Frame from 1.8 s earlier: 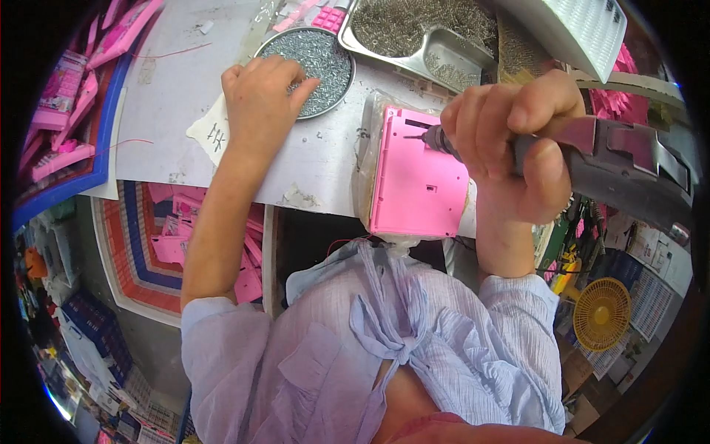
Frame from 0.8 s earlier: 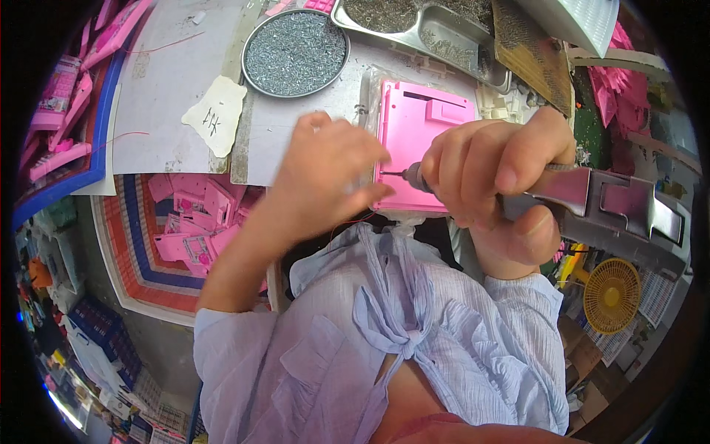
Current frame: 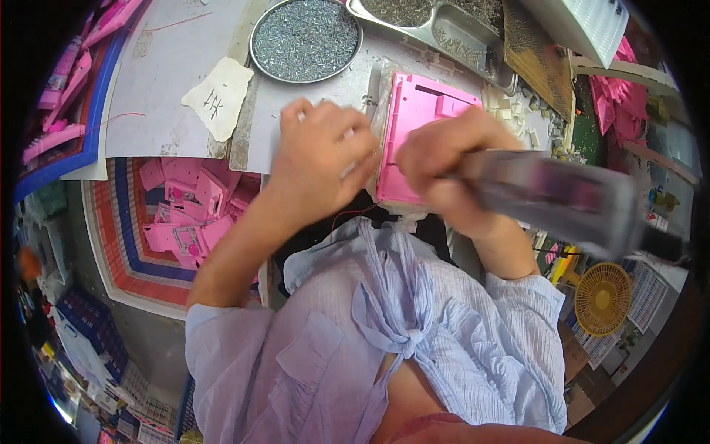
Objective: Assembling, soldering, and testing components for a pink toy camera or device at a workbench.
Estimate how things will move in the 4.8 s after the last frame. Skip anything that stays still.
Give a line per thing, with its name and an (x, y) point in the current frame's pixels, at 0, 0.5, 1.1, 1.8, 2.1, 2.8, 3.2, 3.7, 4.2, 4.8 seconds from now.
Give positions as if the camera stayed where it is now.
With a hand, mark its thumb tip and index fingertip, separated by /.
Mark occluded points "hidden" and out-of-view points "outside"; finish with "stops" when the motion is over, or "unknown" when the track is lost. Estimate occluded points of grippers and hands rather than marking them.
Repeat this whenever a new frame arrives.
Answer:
grey electric screwdriver: (538, 198) (559, 224) (550, 246) (598, 203) (595, 223) (621, 150) (623, 135) (631, 152) (582, 6) (582, 6)
closed pink toy with plain back cover: (427, 124) (427, 124) (427, 124) (472, 143) (475, 150) (214, 242) (217, 226) hidden hidden hidden
open pink toy casing with circuit board: hidden hidden hidden hidden hidden hidden hidden hidden (426, 68) (429, 140)
left hand: (377, 157)/(368, 152) (377, 188)/(387, 169) (384, 188)/(409, 160) (429, 166)/(451, 148) (441, 130)/(453, 104) (208, 255)/(213, 255) outside unknown
right hand: (429, 192)/(448, 165) (529, 256)/(497, 191) (463, 252)/(465, 218) (565, 181)/(553, 174) (578, 210)/(560, 187) (612, 138)/(603, 116) (608, 131)/(608, 91) (609, 144)/(621, 115) (513, 95)/(456, 83) (462, 150)/(477, 124)

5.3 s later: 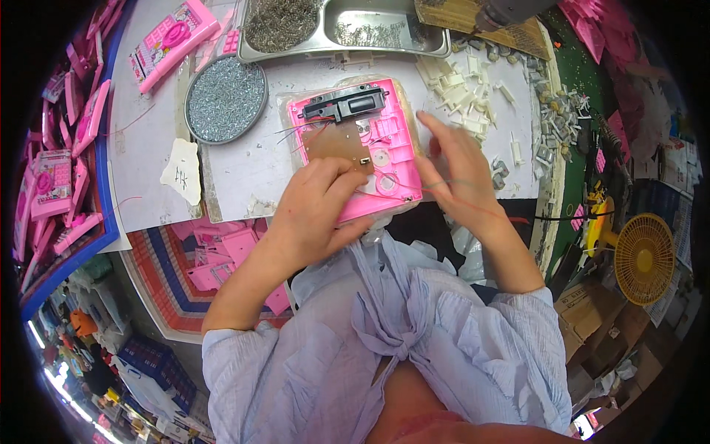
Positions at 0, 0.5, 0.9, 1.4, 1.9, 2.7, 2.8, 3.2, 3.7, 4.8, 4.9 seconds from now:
left hand: (365, 218)/(366, 180) (334, 231)/(332, 225) (334, 271)/(335, 257) (329, 231)/(322, 223) (332, 238)/(328, 227) (328, 226)/(321, 216) (328, 225)/(320, 215) (323, 231)/(320, 218) (368, 32)/(363, 25) (376, 17)/(381, 10) (370, 19)/(381, 8)
right hand: (423, 164)/(421, 124) (376, 218)/(359, 195) (345, 230)/(346, 215) outside unknown

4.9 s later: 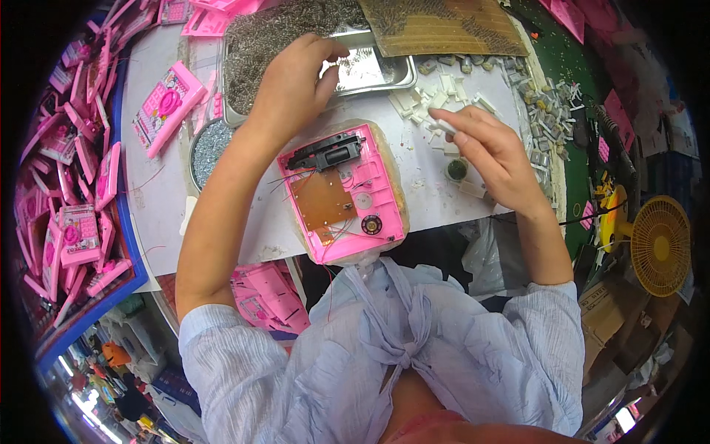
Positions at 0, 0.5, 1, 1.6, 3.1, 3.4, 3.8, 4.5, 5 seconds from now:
white plastic latch with pin: (447, 127) (390, 85) (388, 91) (394, 79) (382, 111) (391, 127) (401, 147) (416, 177) (447, 166)
small metal coil spring: hidden (357, 90) (354, 92) (366, 88) (364, 125) (371, 138) (379, 155) (392, 181) (419, 163)
left hand: (332, 66)/(340, 52) (344, 94)/(345, 91) (343, 71)/(333, 121) (365, 116)/(358, 95) (343, 77)/(336, 118) (326, 99)/(329, 112) (360, 202)/(372, 207) (355, 200)/(348, 192) (375, 194)/(372, 187)
right hand: (458, 134)/(438, 115) (362, 100)/(371, 105) (369, 100)/(376, 87) (369, 97)/(378, 92) (368, 123)/(371, 109) (378, 81)/(373, 57) (397, 211)/(364, 183) (426, 189)/(420, 164) (452, 179)/(448, 155)

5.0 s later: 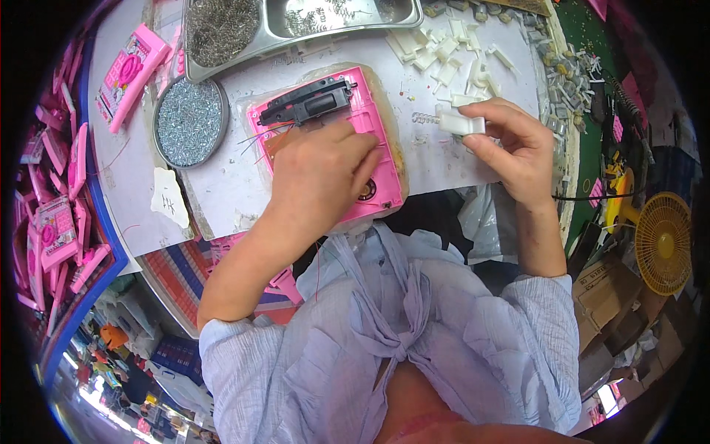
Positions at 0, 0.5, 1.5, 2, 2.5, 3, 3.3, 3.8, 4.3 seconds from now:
white plastic latch with pin: (461, 124) (392, 160) (360, 161) (368, 159) stops
small metal coil spring: (424, 118) (361, 166) (338, 168) hidden hidden hidden hidden hidden hidden
grey plastic button piece: hidden hidden hidden hidden hidden (478, 146) (509, 121) (508, 127) (515, 131)
left hand: (369, 152)/(365, 144) (340, 194)/(339, 183) (346, 194)/(345, 185) (339, 202)/(340, 191) (344, 200)/(340, 182) (475, 133)/(462, 134) (475, 16)/(460, 11) outside outside
right hand: (464, 140)/(461, 111) (421, 165)/(406, 147) (381, 166)/(369, 151) (520, 79)/(521, 67) (510, 31)/(513, 18) (483, 159)/(489, 129) (519, 132)/(516, 108) (523, 135)/(519, 133) (520, 148)/(523, 134)

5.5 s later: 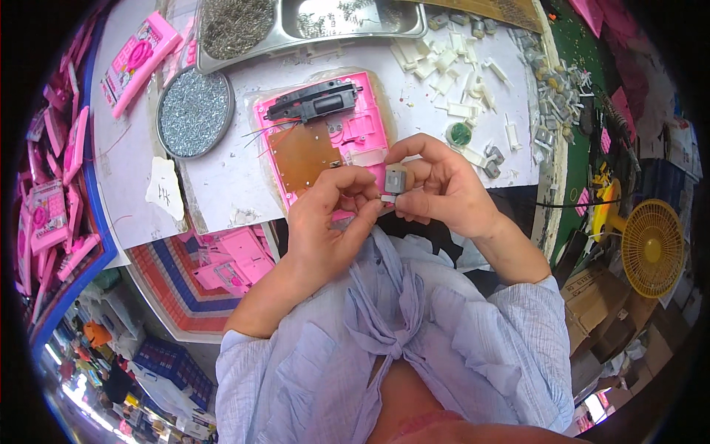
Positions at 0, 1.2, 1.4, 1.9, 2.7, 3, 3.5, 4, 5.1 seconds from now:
grey plastic button piece: (396, 180) (371, 193) (366, 177) (362, 128) stops
left hand: (375, 202)/(367, 175) (353, 196)/(354, 190) (349, 195)/(341, 178) (306, 166)/(300, 161) (288, 170)/(287, 157) (290, 172)/(293, 162) (307, 179)/(303, 172) (292, 214)/(272, 199) (261, 149)/(242, 149)
right hand: (394, 204)/(382, 160) (392, 209)/(380, 196) (388, 189)/(375, 179) (377, 136)/(375, 112) (377, 135)/(376, 116) (377, 136)/(376, 117) (363, 142)/(356, 123) (331, 139)/(322, 123) (355, 127)/(349, 116)

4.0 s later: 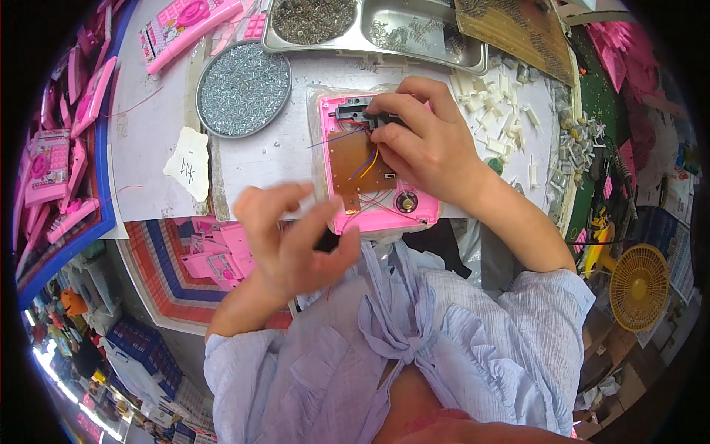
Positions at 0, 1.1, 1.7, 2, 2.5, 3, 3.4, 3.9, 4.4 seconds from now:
black-handled soldering iron: hidden hidden hidden (608, 179) (629, 226) (505, 203) (489, 201) (495, 210) (507, 205)
left hand: (341, 216)/(337, 198) (328, 144)/(314, 140) (405, 149)/(405, 146) (392, 155)/(395, 147) (403, 160)/(404, 153) (406, 157)/(408, 148) stops
right hand: (386, 150)/(385, 134) (413, 144)/(413, 133) (437, 155)/(439, 145) (616, 208)/(613, 197) (636, 246)/(634, 229) (499, 214)/(512, 195) (481, 208)/(492, 191) (480, 217)/(501, 202) (494, 214)/(517, 199)

